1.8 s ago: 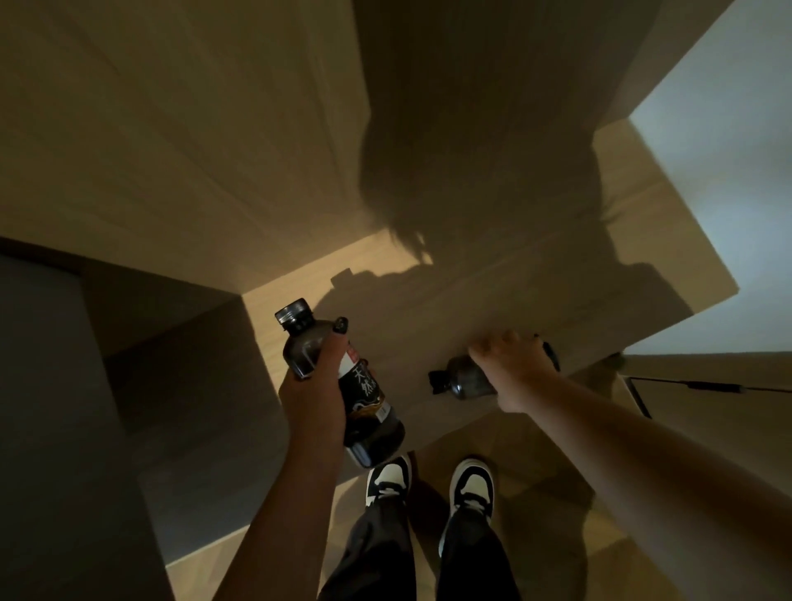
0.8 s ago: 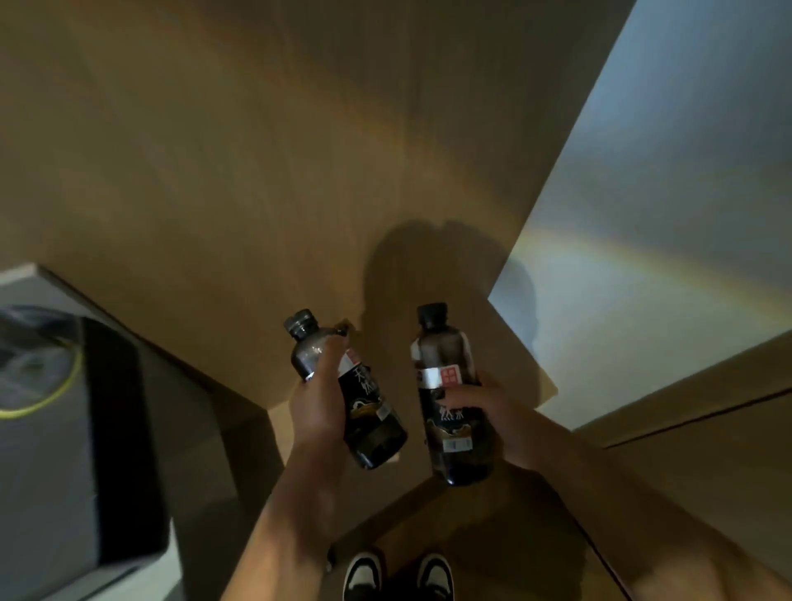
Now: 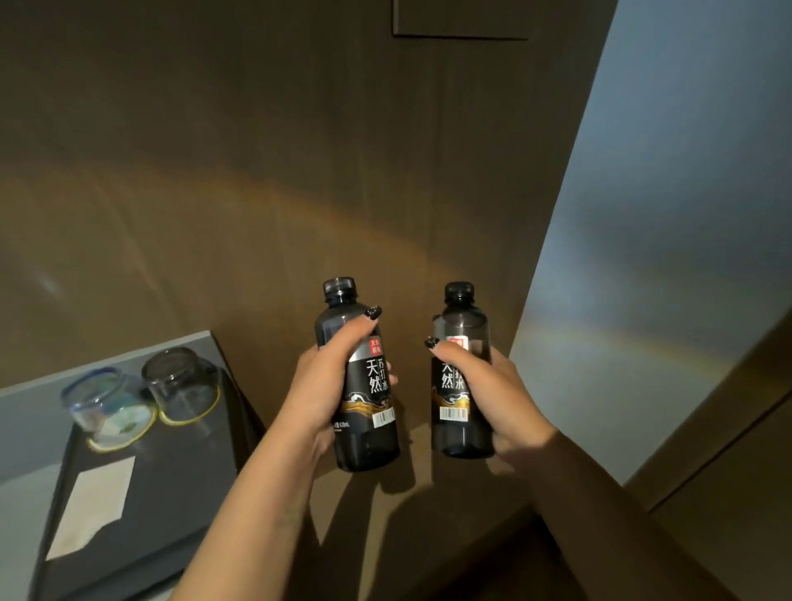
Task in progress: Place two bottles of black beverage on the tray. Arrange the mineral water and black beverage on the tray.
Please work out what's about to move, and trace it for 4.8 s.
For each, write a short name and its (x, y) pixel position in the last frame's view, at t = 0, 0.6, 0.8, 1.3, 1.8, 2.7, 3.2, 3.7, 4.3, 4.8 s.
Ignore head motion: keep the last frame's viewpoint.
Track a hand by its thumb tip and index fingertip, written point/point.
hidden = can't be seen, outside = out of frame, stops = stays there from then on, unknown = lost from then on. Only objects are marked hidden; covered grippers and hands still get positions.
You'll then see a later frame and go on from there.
black beverage bottle: (359, 378) outside outside hidden hidden hidden hidden hidden outside outside
black beverage bottle: (460, 374) (357, 578) outside outside outside outside outside hidden outside outside
left hand: (382, 325)/(384, 342) outside outside unknown
right hand: (430, 349)/(436, 346) outside/(299, 583) outside unknown

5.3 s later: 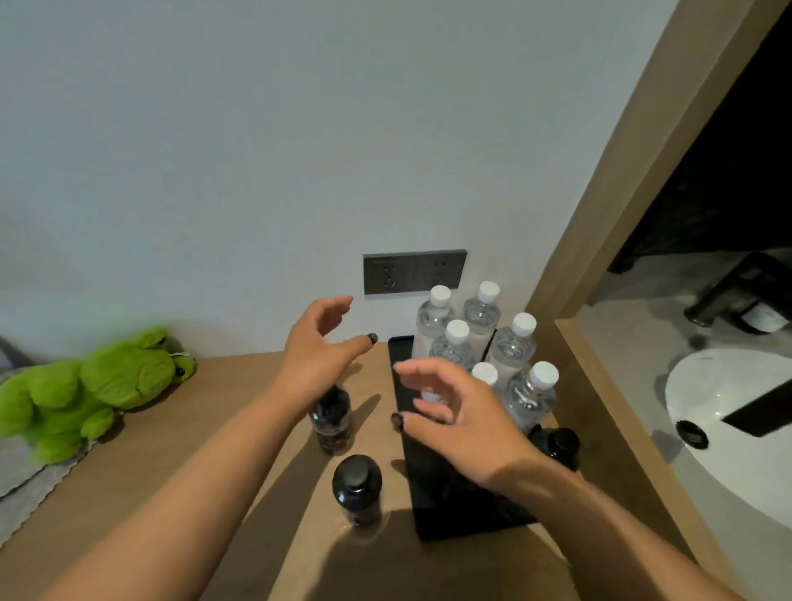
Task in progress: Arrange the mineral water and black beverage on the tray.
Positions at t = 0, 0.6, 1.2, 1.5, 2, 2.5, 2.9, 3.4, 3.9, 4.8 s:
clear water bottle with white cap: (432, 325) (432, 325) (434, 318) (438, 315) (443, 317) (443, 315) (443, 315) (443, 315) (446, 309) (444, 295)
clear water bottle with white cap: (480, 320) (480, 320) (482, 317) (483, 310) (478, 311) (479, 311) (479, 307) (481, 309) (485, 304) (494, 290)
left hand: (373, 336)/(354, 297) (455, 290)/(434, 267) (443, 290)/(446, 284) (446, 286)/(449, 274) (451, 294)/(452, 267) (442, 289)/(447, 279) (444, 289)/(448, 278) (444, 292)/(447, 276) (461, 288)/(452, 244) (448, 317)/(453, 296)
right hand: (399, 420)/(391, 371) (514, 284)/(500, 263) (487, 290)/(486, 287) (497, 279)/(473, 274) (486, 280)/(468, 268) (490, 281)/(468, 269) (489, 282)/(467, 266) (491, 286)/(470, 272) (490, 283)/(478, 248) (520, 331)/(496, 317)

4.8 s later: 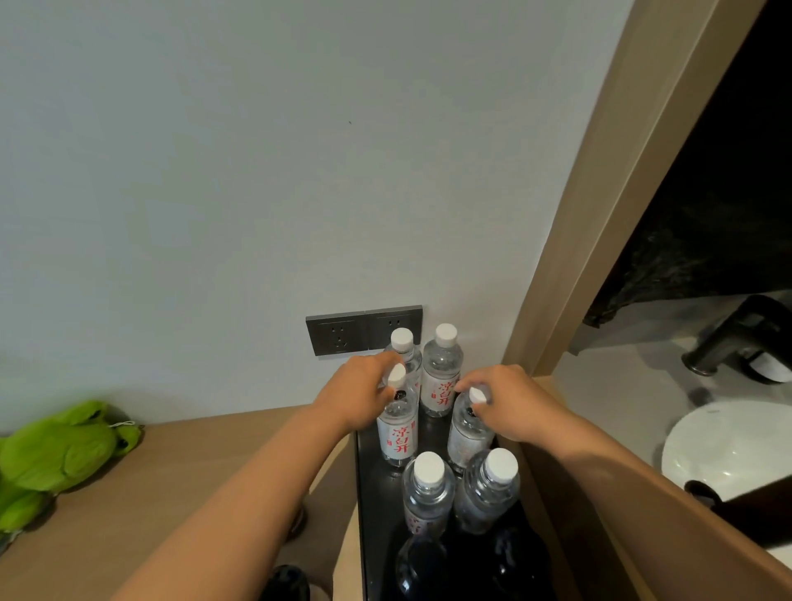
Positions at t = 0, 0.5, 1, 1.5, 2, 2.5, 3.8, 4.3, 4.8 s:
clear water bottle with white cap: (397, 420) (410, 418) (409, 416) (410, 417) (411, 415) (409, 411) (403, 405) stops
clear water bottle with white cap: (470, 430) (467, 426) (469, 425) (459, 415) (451, 408) (451, 401) (462, 546) stops
clear water bottle with white cap: (427, 496) (427, 496) (427, 496) (427, 496) (427, 496) (427, 496) (410, 473) (396, 422) (411, 433)
left hand: (397, 387)/(406, 361) (410, 387)/(417, 364) (414, 396)/(420, 357) (415, 383)/(420, 357) (418, 404)/(415, 357) (418, 413)/(407, 371) (410, 448)/(403, 420) (408, 377)/(379, 361) (403, 430)/(406, 374)
right hand: (479, 404)/(452, 385) (470, 394)/(451, 376) (473, 406)/(446, 371) (451, 375)/(457, 355) (445, 375)/(442, 351) (454, 399)/(457, 370) (497, 452)/(499, 414) (384, 482)/(390, 407) (407, 494)/(403, 423)

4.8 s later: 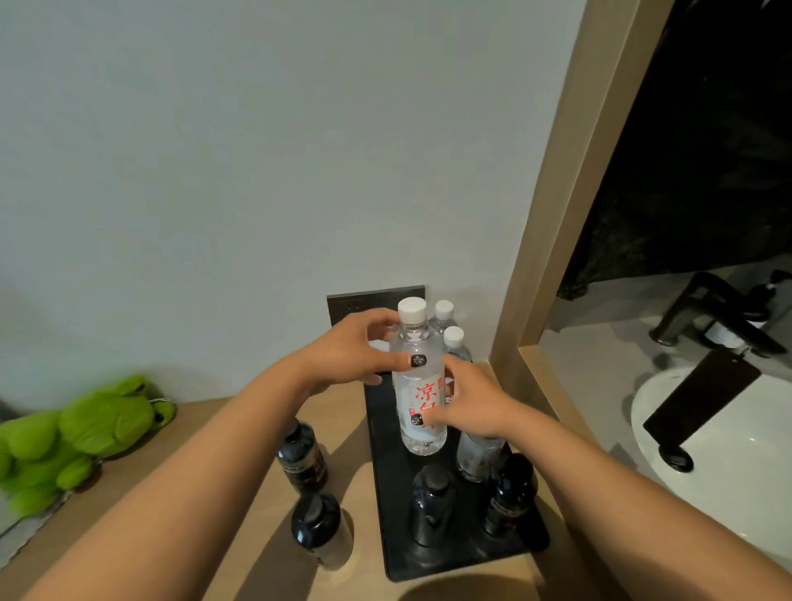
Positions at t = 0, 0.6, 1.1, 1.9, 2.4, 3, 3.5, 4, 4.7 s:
clear water bottle with white cap: (420, 379) (413, 390) (420, 416) (423, 421) (424, 415) (418, 416) (429, 415) (431, 413) (456, 412)
clear water bottle with white cap: (479, 452) (479, 452) (479, 452) (479, 452) (479, 452) (479, 452) (479, 452) (479, 452) (474, 424)
left hand: (416, 359)/(416, 321) (425, 381)/(414, 329) (430, 412)/(411, 355) (395, 411)/(419, 433) (395, 393)/(415, 397) (385, 390)/(403, 398) (392, 391)/(415, 399) (400, 396)/(409, 404) (441, 429)/(438, 403)
right hand: (419, 419)/(414, 367) (430, 325)/(422, 291) (417, 357)/(405, 343) (433, 385)/(416, 369) (430, 378)/(415, 368) (420, 377)/(412, 378) (431, 378)/(416, 368) (428, 376)/(415, 358) (485, 393)/(476, 378)

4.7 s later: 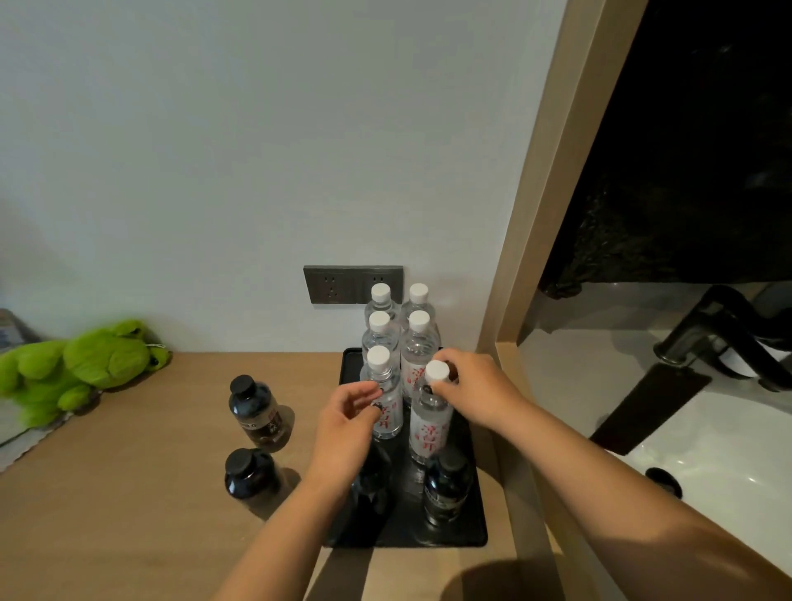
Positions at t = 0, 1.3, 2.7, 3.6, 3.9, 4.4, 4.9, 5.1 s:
black beverage bottle: (371, 486) (371, 486) (364, 468) (393, 355) (392, 343) (370, 389) (380, 440) (382, 441)
clear water bottle with white cap: (431, 413) (413, 393) (417, 383) stops
left hand: (375, 409)/(378, 384) (378, 368)/(386, 351) (354, 428)/(361, 408) (367, 256)/(385, 279) (377, 260)/(373, 263) (366, 331)/(343, 333) (388, 412)/(377, 395) (388, 425)/(375, 412)
right hand: (432, 381)/(429, 365) (423, 362)/(416, 346) (423, 426)/(405, 408) (384, 379)/(344, 350) (366, 389)/(384, 351) (394, 392)/(400, 353) (422, 472)/(435, 428) (440, 473)/(435, 436)

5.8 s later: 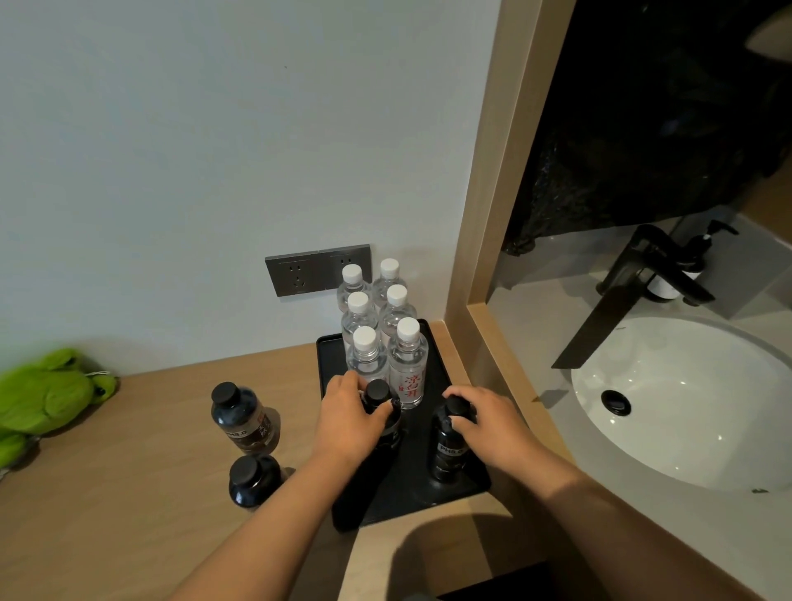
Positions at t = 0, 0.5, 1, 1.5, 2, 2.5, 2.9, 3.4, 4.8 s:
black beverage bottle: (243, 419) (243, 419) (243, 419) (243, 419) (243, 419) (243, 419) (241, 423) (236, 425) (380, 480)
black beverage bottle: (256, 482) (256, 482) (256, 482) (256, 482) (256, 482) (256, 482) (242, 504) (253, 500) (274, 533)
black beverage bottle: (450, 440) (429, 408) (420, 403) stops
left hand: (390, 400)/(372, 389) (381, 405)/(374, 373) (371, 404)/(376, 374) (386, 420)/(370, 375) (358, 422)/(326, 375) (203, 432)/(174, 393) (224, 402)/(232, 363) (214, 400)/(219, 383) (358, 448)/(359, 431)
right hand: (452, 415)/(440, 394) (428, 386)/(416, 367) (416, 402)/(424, 361) (416, 418)/(421, 383) (426, 428)/(433, 361) (254, 483)/(243, 424) (242, 492)/(238, 456) (265, 484)/(267, 437) (373, 568)/(398, 483)

